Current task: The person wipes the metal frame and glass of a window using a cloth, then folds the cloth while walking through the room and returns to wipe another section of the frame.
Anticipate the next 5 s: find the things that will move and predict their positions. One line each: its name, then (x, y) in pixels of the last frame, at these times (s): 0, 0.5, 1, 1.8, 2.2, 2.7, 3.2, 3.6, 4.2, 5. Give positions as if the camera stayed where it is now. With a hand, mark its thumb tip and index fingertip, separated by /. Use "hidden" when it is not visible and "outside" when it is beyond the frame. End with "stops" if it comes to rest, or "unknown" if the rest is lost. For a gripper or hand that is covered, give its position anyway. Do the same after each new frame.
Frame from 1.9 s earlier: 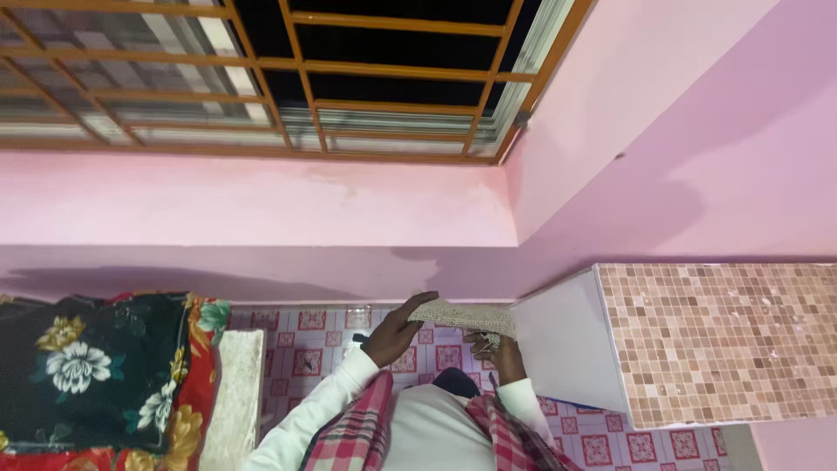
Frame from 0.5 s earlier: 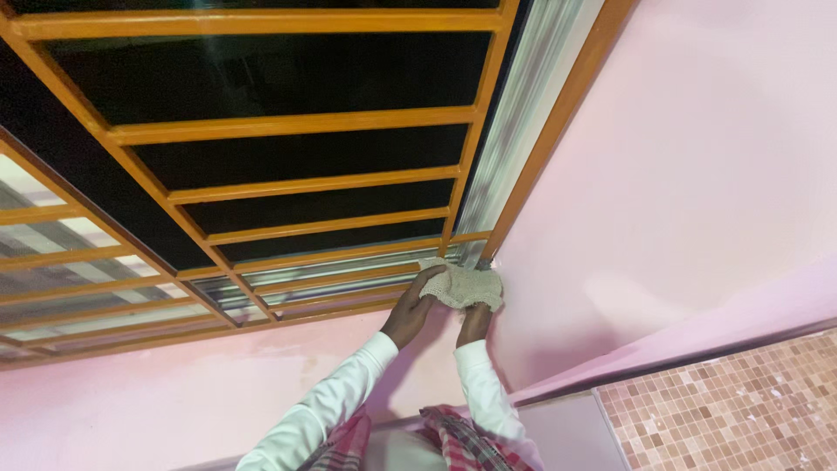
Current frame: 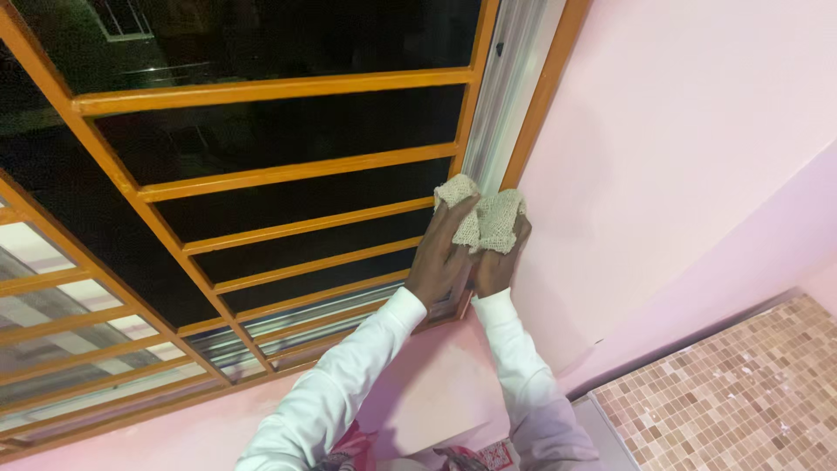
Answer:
beige woven cloth: (481, 216) (540, 2) outside outside (116, 164) (219, 151) (479, 120) (443, 218) (330, 229) (264, 321)
left hand: (462, 245)/(474, 197) (485, 59)/outside (362, 37)/outside outside (72, 175)/outside (214, 129)/(177, 46) (498, 135)/(492, 68) (421, 269)/(405, 222) (322, 282)/(316, 261) (267, 332)/(260, 294)
right hand: (495, 224)/(510, 205) (569, 20)/outside outside outside (161, 268)/(185, 209) (241, 224)/(259, 190) (498, 206)/(505, 184) (438, 212)/(457, 180) (303, 273)/(281, 216) (286, 371)/(290, 337)

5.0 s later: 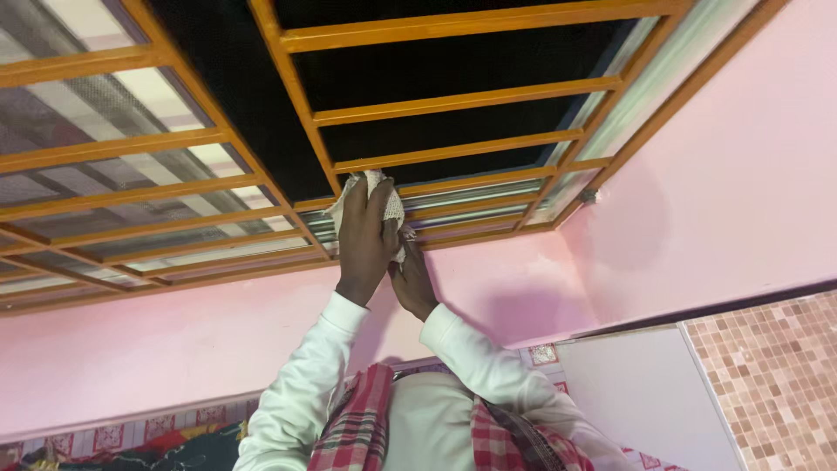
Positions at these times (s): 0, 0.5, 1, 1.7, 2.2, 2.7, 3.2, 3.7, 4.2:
beige woven cloth: (379, 209) (496, 192) (527, 242) (424, 243) (338, 244) (277, 223) (282, 267) (171, 284) (47, 248)
left hand: (390, 223)/(388, 183) (515, 193)/(513, 150) (490, 260)/(480, 238) (386, 263)/(373, 263) (318, 256)/(297, 243) (236, 248)/(231, 238) (281, 270)/(292, 263) (170, 294)/(177, 292) (27, 272)/(3, 253)
right hand: (392, 260)/(396, 228) (499, 231)/(502, 210) (565, 242)/(562, 224) (408, 264)/(401, 229) (362, 242)/(359, 228) (302, 223)/(301, 196) (278, 282)/(256, 254) (160, 307)/(128, 273) (117, 291)/(96, 264)

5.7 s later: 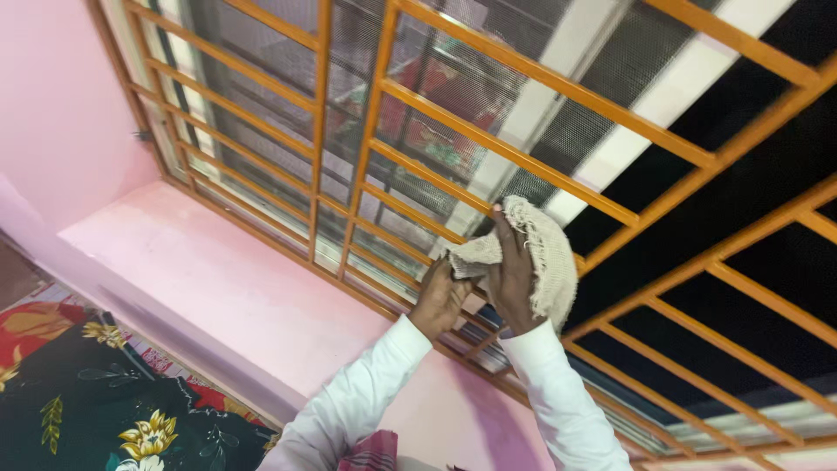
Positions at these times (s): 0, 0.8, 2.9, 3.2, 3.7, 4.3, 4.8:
beige woven cloth: (530, 255) (375, 106) outside (334, 146) (298, 240) (313, 267) (397, 334)
left hand: (452, 252)/(464, 241) (296, 120)/(298, 93) unknown
right hand: (500, 257)/(495, 204) (364, 165)/(369, 91) outside (335, 192)/(333, 161) (295, 259)/(292, 229) (309, 289)/(300, 264) (410, 346)/(399, 330)

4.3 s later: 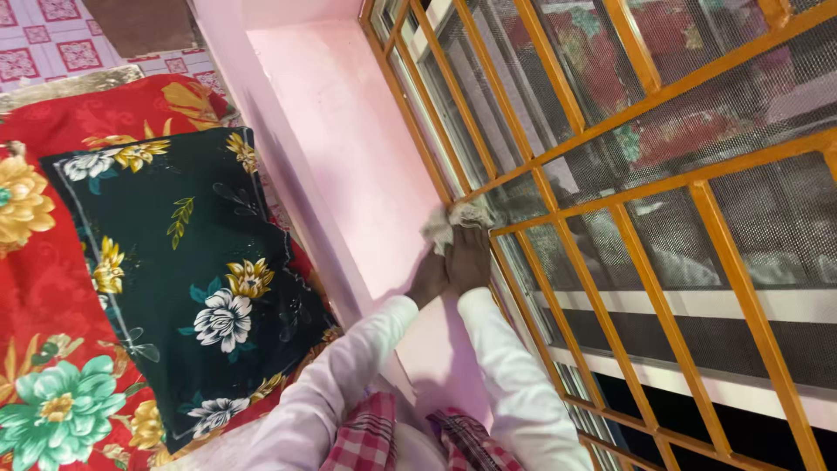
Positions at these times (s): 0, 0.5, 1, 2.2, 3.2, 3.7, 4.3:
beige woven cloth: (458, 220) (502, 342) (526, 435) (464, 204) outside (532, 56) (739, 44)
left hand: (456, 254)/(451, 235) (484, 376)/(483, 364) (495, 453)/(490, 441) (438, 219)/(446, 204) outside (531, 93)/(570, 63) (625, 96)/(653, 54)
right hand: (447, 244)/(453, 215) (513, 370)/(510, 345) (545, 468)/(539, 435) (476, 226)/(495, 195) (423, 16)/outside (472, 152)/(483, 148) (688, 69)/(733, 31)

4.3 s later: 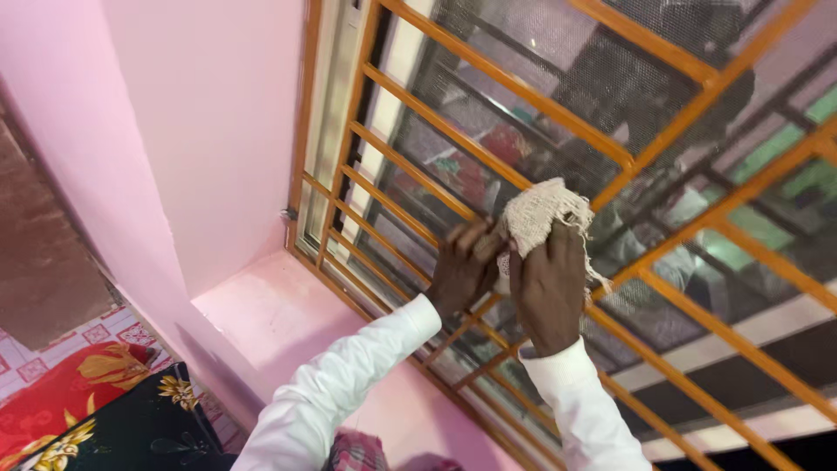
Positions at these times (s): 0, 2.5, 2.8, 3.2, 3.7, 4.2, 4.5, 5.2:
beige woven cloth: (539, 220) outside (347, 51) (308, 229) (359, 318) (457, 410) outside outside
left hand: (496, 258)/(496, 233) outside (311, 52)/(314, 19) (292, 232)/(289, 214) (351, 336)/(348, 312) (452, 438)/(451, 429) outside outside
right hand: (519, 248)/(530, 221) outside (361, 101)/(355, 68) (325, 266)/(321, 244) (372, 350)/(375, 320) (476, 462)/(498, 429) outside outside

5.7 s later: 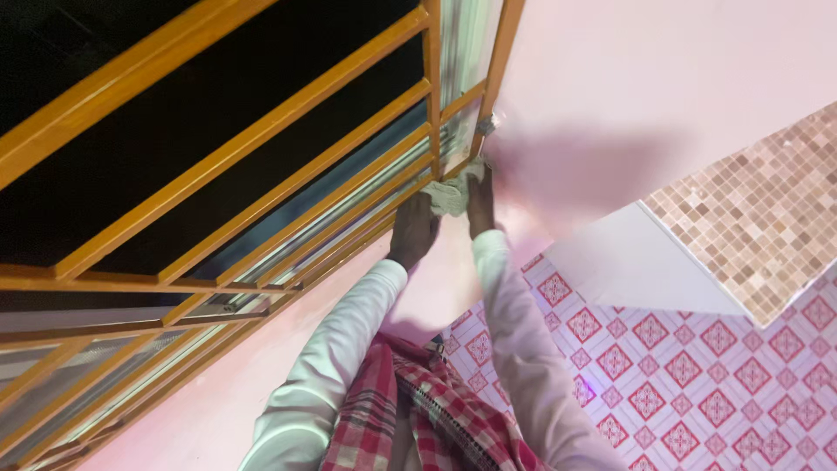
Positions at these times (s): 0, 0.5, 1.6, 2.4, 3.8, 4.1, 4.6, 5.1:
beige woven cloth: (451, 192) (388, 232) (460, 176) (421, 213) (303, 276) (307, 289) (266, 307) (269, 322)
left hand: (438, 218)/(431, 197) (370, 264)/(366, 250) (452, 208)/(432, 184) (406, 233)/(397, 218) (300, 294)/(278, 278) (303, 308)/(285, 293) (273, 333)/(253, 323) (276, 336)/(250, 329)
right hand: (470, 181)/(482, 165) (385, 252)/(399, 228) (472, 180)/(485, 160) (440, 220)/(434, 199) (327, 292)/(304, 278) (331, 301)/(308, 283) (279, 314)/(267, 294) (303, 324)/(277, 310)

